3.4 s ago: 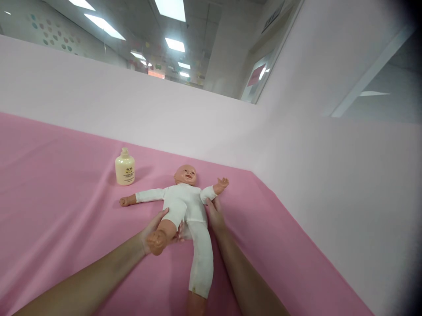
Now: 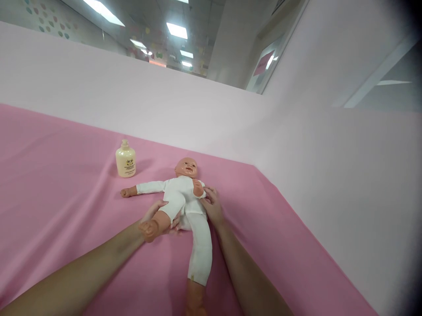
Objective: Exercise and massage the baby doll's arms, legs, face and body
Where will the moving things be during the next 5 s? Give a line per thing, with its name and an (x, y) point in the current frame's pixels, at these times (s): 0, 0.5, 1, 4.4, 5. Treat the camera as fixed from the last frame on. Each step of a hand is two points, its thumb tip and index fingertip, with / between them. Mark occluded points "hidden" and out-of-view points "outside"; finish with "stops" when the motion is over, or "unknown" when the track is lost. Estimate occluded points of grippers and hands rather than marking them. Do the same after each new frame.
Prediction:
left hand: (167, 201)/(171, 218) (171, 209)/(178, 228) (171, 248)/(184, 251) (176, 200)/(186, 222) (177, 204)/(178, 211)
right hand: (199, 197)/(200, 189) (201, 194)/(201, 189) (217, 188)/(215, 185) (221, 188)/(222, 180) (221, 191)/(225, 183)

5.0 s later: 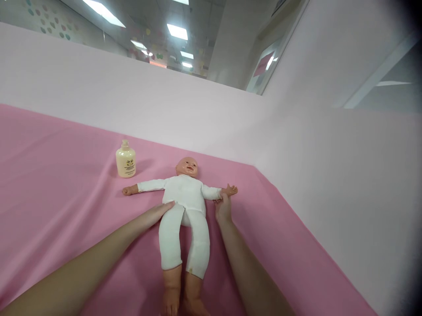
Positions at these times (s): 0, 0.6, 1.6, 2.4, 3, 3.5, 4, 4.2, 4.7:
left hand: (177, 204)/(178, 211) (161, 193)/(161, 202) (156, 186)/(157, 186) (144, 182)/(150, 180) (148, 182)/(148, 181) (145, 179)/(147, 181) (150, 180)/(150, 180) stops
right hand: (220, 192)/(225, 183) (233, 190)/(226, 184) (228, 190)/(228, 191) (222, 190)/(225, 191) (224, 188)/(224, 191) (226, 188)/(222, 193) (220, 188)/(222, 188) (220, 187)/(220, 191) (227, 185)/(221, 187)

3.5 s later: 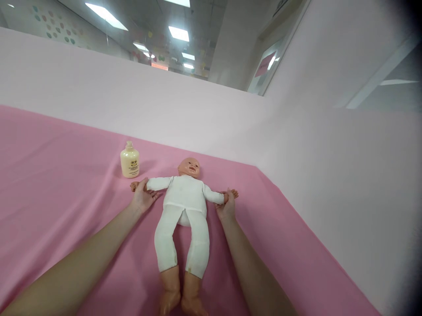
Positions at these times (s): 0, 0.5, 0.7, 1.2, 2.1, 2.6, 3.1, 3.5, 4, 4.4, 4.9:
right hand: (228, 188)/(224, 193) (222, 188)/(224, 188) (222, 187)/(222, 191) (229, 185)/(224, 187) (228, 187)/(222, 184) (223, 187)/(223, 191) (224, 190)/(225, 192) (224, 189)/(226, 193) (223, 190)/(225, 195) (225, 191)/(227, 194) (227, 192)/(230, 194)

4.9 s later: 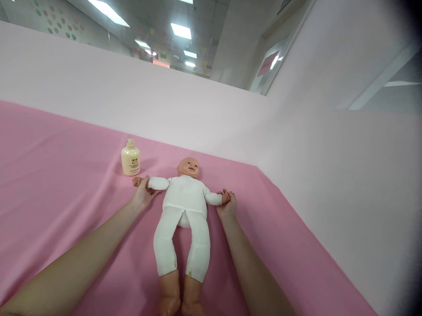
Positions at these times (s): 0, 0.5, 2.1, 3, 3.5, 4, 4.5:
left hand: (149, 176)/(152, 177) (156, 180)/(155, 178) (153, 175)/(154, 177) (157, 180)/(156, 179) (151, 177)/(154, 178) (152, 178)/(154, 179) (154, 181)/(155, 179)

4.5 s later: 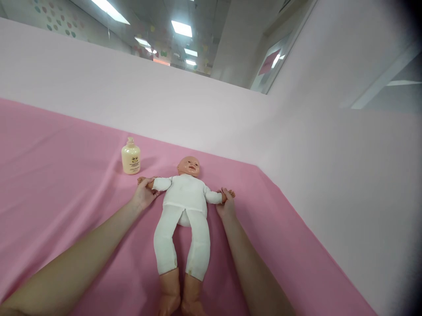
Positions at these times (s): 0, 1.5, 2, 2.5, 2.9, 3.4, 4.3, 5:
left hand: (155, 180)/(155, 178) (142, 168)/(143, 173) (153, 176)/(150, 173) unknown

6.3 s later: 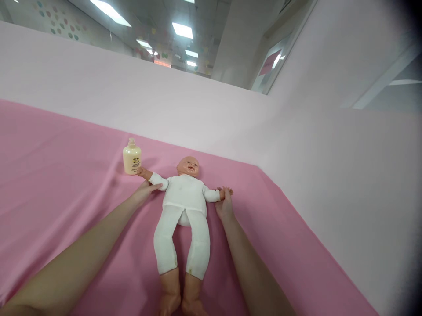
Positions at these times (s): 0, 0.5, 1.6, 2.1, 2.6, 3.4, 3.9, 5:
left hand: (164, 183)/(161, 178) (154, 172)/(160, 176) (161, 179)/(159, 176) (154, 175)/(153, 175) (156, 175)/(154, 174) (154, 171)/(155, 173) (160, 177)/(157, 173) (156, 176)/(155, 174)

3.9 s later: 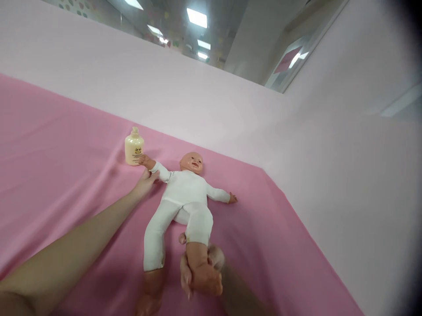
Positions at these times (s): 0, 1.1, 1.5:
left hand: (161, 171)/(158, 166) (157, 169)/(157, 168) (153, 166)/(150, 162)
right hand: (197, 242)/(176, 240) (202, 297)/(176, 285) (222, 278)/(198, 277)

